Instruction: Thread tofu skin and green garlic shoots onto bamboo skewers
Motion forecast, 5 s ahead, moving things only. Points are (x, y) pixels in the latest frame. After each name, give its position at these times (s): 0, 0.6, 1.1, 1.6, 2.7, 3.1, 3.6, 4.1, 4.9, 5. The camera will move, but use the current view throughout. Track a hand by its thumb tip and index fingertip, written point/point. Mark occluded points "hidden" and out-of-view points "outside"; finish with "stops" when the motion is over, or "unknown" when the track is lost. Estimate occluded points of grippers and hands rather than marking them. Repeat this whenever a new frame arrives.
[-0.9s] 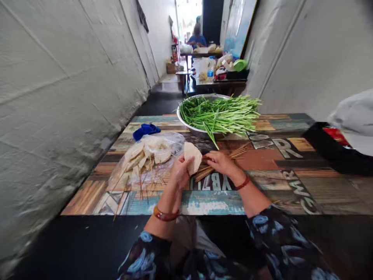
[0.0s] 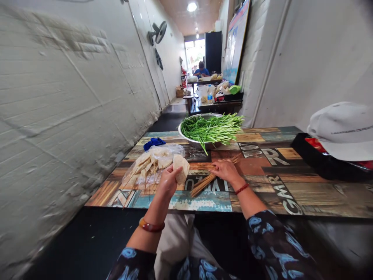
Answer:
half-round tofu skin piece: (181, 167) (175, 169) (157, 174) (159, 184) (157, 162) (172, 147) stops
bundle of bamboo skewers: (213, 176) (209, 169) (206, 168) (215, 164) stops
left hand: (185, 167)/(184, 165) (179, 169)/(176, 166) (161, 173)/(159, 168) (162, 185)/(163, 179) (158, 160)/(162, 157) (173, 146)/(176, 144) (175, 147)/(176, 143) stops
right hand: (210, 170)/(213, 167) (215, 172)/(212, 170) (222, 167)/(219, 167) (223, 159)/(221, 160) (187, 162)/(184, 159) (188, 162)/(184, 160) (186, 165)/(182, 164) stops

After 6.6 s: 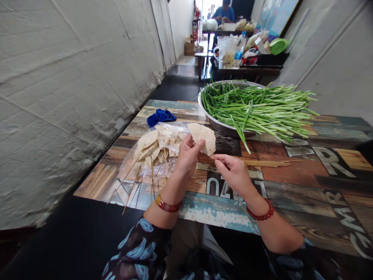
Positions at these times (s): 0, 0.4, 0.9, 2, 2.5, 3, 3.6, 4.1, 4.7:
left hand: (208, 140)/(203, 134) (207, 140)/(203, 134) (205, 140)/(202, 136) (202, 146)/(204, 137) (205, 147)/(206, 138) (205, 148)/(206, 140) (203, 143)/(202, 138) (203, 143)/(203, 136) (207, 145)/(205, 138)
right hand: (216, 161)/(210, 158) (216, 161)/(210, 158) (215, 160)/(213, 162) (216, 161)/(214, 163) (215, 159)/(214, 163) (213, 159)/(219, 162) (214, 162)/(217, 159) stops

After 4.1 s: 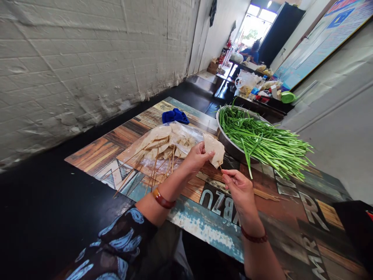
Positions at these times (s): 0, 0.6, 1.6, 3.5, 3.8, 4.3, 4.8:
left hand: (221, 153)/(218, 147) (222, 156)/(220, 150) (220, 157)/(218, 155) (218, 157)/(216, 149) (217, 149)/(216, 148) (214, 148)/(216, 149) (213, 149)/(215, 150)

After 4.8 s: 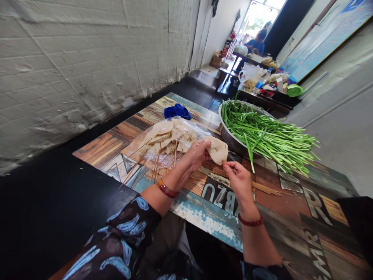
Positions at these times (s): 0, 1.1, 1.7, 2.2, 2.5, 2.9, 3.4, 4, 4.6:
half-round tofu skin piece: (217, 150) (218, 149) (218, 151) (213, 147) (211, 144) (205, 143) stops
single bamboo skewer: (224, 164) (222, 164) (222, 166) (220, 166) (217, 165) (212, 165) stops
left hand: (214, 143)/(217, 144) (216, 142)/(219, 144) (217, 144)/(221, 146) (217, 143)/(215, 141) (209, 132)/(212, 132) (205, 130)/(205, 129) (207, 134)/(211, 136) (200, 131)/(205, 129) (204, 133)/(206, 132)
right hand: (224, 165)/(223, 166) (222, 163)/(221, 165) (221, 163)/(230, 165) (220, 166)/(222, 167) (216, 171)/(212, 171) (214, 171)/(210, 174) stops

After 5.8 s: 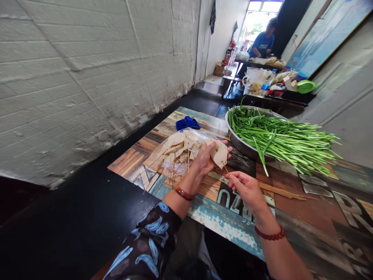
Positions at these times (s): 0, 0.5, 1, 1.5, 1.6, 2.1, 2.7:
half-round tofu skin piece: (219, 153) (220, 151) (235, 142) (225, 148) (226, 145) (203, 141) (186, 146)
single bamboo skewer: (227, 171) (230, 170) (242, 165) (235, 171) (236, 170) (215, 168) (197, 167)
clear plastic bag of tofu skin skewers: (180, 151) (180, 151) (180, 151) (185, 157) (187, 152) (186, 151) (186, 148)
left hand: (218, 142)/(220, 142) (218, 141)/(221, 142) (230, 161)/(226, 158) (160, 146)/(161, 142) (162, 150)/(163, 143) (166, 144)/(167, 144) (166, 137)/(169, 139)
right hand: (228, 175)/(224, 178) (233, 177)/(229, 178) (243, 173)/(238, 172) (237, 179)/(231, 177) (237, 180)/(232, 178) (214, 175)/(214, 174) (195, 170)/(197, 171)

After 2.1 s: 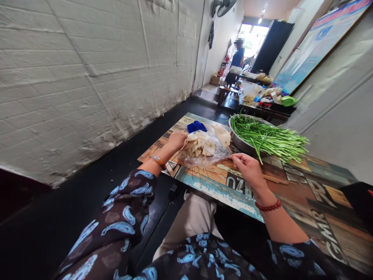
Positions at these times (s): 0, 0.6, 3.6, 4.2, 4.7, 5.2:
half-round tofu skin piece: (222, 136) (210, 139) hidden hidden hidden hidden
single bamboo skewer: (231, 153) (218, 153) hidden hidden hidden hidden
left hand: (186, 140)/(186, 141) (186, 136)/(187, 137) (202, 150)/(205, 146) (205, 160)/(202, 160) (207, 154)/(209, 150) (212, 162)/(209, 162)
right hand: (232, 157)/(229, 159) (218, 154)/(217, 157) (218, 153)/(214, 147) (216, 159)/(213, 152) (215, 156)/(212, 148) (231, 138)/(227, 141)

